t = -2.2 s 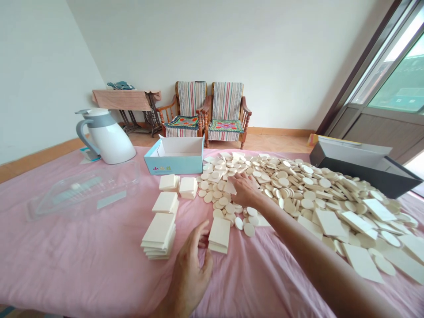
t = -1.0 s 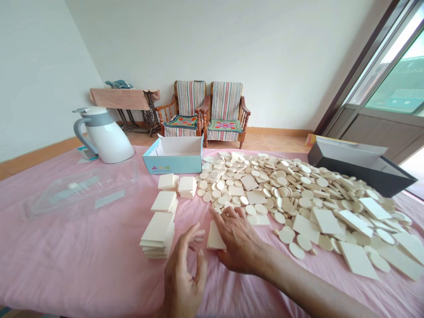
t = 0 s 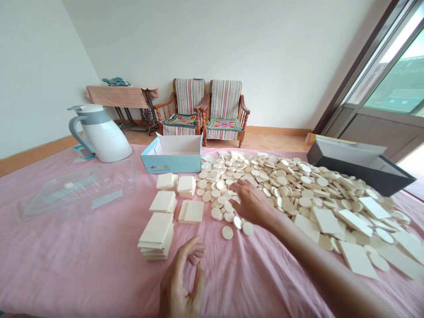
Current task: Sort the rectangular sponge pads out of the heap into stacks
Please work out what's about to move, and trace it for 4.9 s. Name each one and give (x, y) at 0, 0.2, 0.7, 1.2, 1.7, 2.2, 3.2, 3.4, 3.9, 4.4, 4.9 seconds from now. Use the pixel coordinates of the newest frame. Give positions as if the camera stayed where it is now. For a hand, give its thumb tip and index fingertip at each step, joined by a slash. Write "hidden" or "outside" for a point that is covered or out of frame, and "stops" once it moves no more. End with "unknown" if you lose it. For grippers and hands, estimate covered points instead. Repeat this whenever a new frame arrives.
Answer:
cream rectangular sponge pad: (250, 180) (250, 180) (260, 193) (267, 199) (262, 213) (259, 214) (233, 248) (233, 248) (233, 248) (233, 248) hidden
cream rectangular sponge pad: (261, 218) (261, 218) (261, 218) (261, 218) (261, 218) (260, 219) (234, 251) (234, 251) (234, 251) (234, 251) hidden
cream rectangular sponge pad: (328, 221) (328, 221) (328, 221) (328, 221) (328, 221) (328, 221) (325, 219) (328, 220) (306, 230) (290, 221) (233, 248)
cream rectangular sponge pad: (307, 227) (307, 227) (307, 227) (307, 227) (307, 227) (307, 227) (307, 227) (307, 227) (306, 234) (289, 224) hidden
left hand: (197, 263)/(197, 243) (204, 260)/(205, 241) (218, 259)/(224, 238) (217, 260)/(222, 240) (216, 261)/(222, 240) (216, 260)/(222, 239) (227, 264)/(229, 229) (225, 262)/(229, 228) (226, 263)/(230, 226) (225, 261)/(227, 219) (211, 256)/(214, 224)
right hand: (232, 202)/(230, 196) (261, 201)/(255, 198) (262, 202)/(259, 190) (270, 210)/(264, 197) (262, 219)/(259, 207) (264, 222)/(257, 207) (329, 226)/(312, 205) (331, 225)/(318, 205) (324, 231)/(292, 220) (295, 232)/(283, 208) (238, 264)/(232, 245)

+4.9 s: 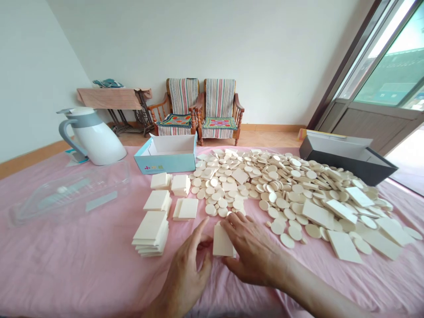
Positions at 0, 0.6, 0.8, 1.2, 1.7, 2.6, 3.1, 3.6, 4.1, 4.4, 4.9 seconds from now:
cream rectangular sponge pad: (223, 240) (226, 239) (204, 210) (177, 202) stops
left hand: (205, 250)/(207, 220) (201, 249)/(206, 223) (188, 246)/(190, 229) (187, 246)/(178, 219) (165, 235)/(162, 204) (178, 200)/(186, 183) (175, 199)/(183, 180) (181, 262)/(191, 245) (188, 259)/(194, 242) stops
right hand: (229, 255)/(224, 238) (235, 249)/(226, 233) (211, 221)/(209, 208) (183, 215)/(185, 198) (209, 210)/(201, 195) (198, 217)/(192, 208) (197, 214)/(193, 204) (177, 227)/(180, 189) (181, 220)/(175, 186) (182, 219)/(173, 187) (196, 192)/(195, 178)

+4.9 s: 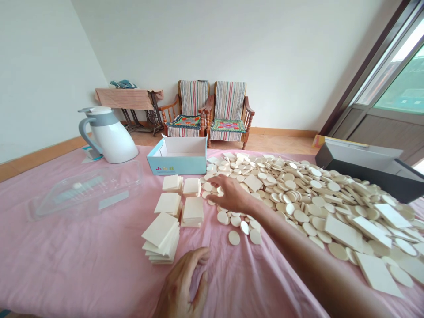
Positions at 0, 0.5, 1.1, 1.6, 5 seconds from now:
cream rectangular sponge pad: (253, 183) (253, 183) (253, 179) (252, 178) (195, 250)
right hand: (210, 198)/(208, 182) (217, 186)/(220, 178) (260, 185)/(248, 174) (252, 188)/(254, 177) (249, 191)/(249, 193)

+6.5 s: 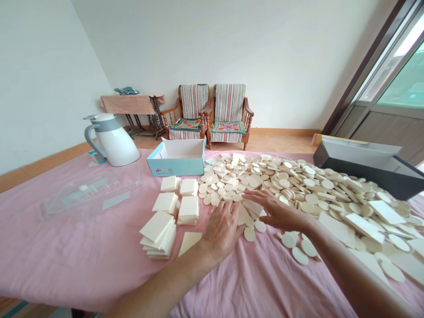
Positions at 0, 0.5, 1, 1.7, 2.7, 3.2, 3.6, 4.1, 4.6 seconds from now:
cream rectangular sponge pad: (242, 215) (244, 231) (239, 230) (196, 245) hidden hidden hidden hidden hidden
cream rectangular sponge pad: (253, 208) (253, 205) (244, 228) (202, 241) (189, 243) stops
cream rectangular sponge pad: hidden hidden hidden hidden hidden hidden (243, 191) (236, 238) (242, 249)
left hand: (242, 224)/(243, 206) (238, 241)/(245, 215) (223, 235)/(231, 205) (173, 277)/(177, 253) unknown
right hand: (264, 216)/(244, 198) (253, 215)/(250, 198) (245, 239)/(240, 221) (199, 261)/(200, 236) (229, 182)/(230, 178) (233, 188)/(237, 184) (249, 188)/(250, 187) (245, 212)/(244, 218) (246, 218)/(244, 220)

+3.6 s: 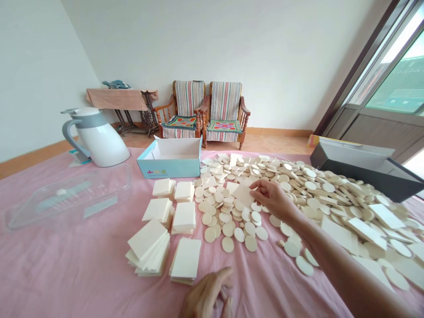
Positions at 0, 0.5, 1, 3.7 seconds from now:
cream rectangular sponge pad: (244, 195) (239, 250) (245, 262) hidden
right hand: (251, 192)/(252, 191) (247, 219)/(246, 226) (247, 225)/(245, 227) (238, 192)/(223, 182)

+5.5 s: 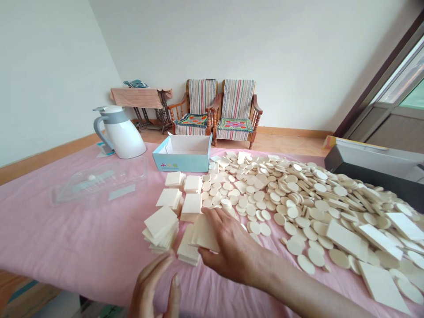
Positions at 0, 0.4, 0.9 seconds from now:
cream rectangular sponge pad: (205, 232) (187, 241) (192, 241)
right hand: (205, 249)/(200, 221) (183, 260)/(185, 226) (214, 259)/(208, 262)

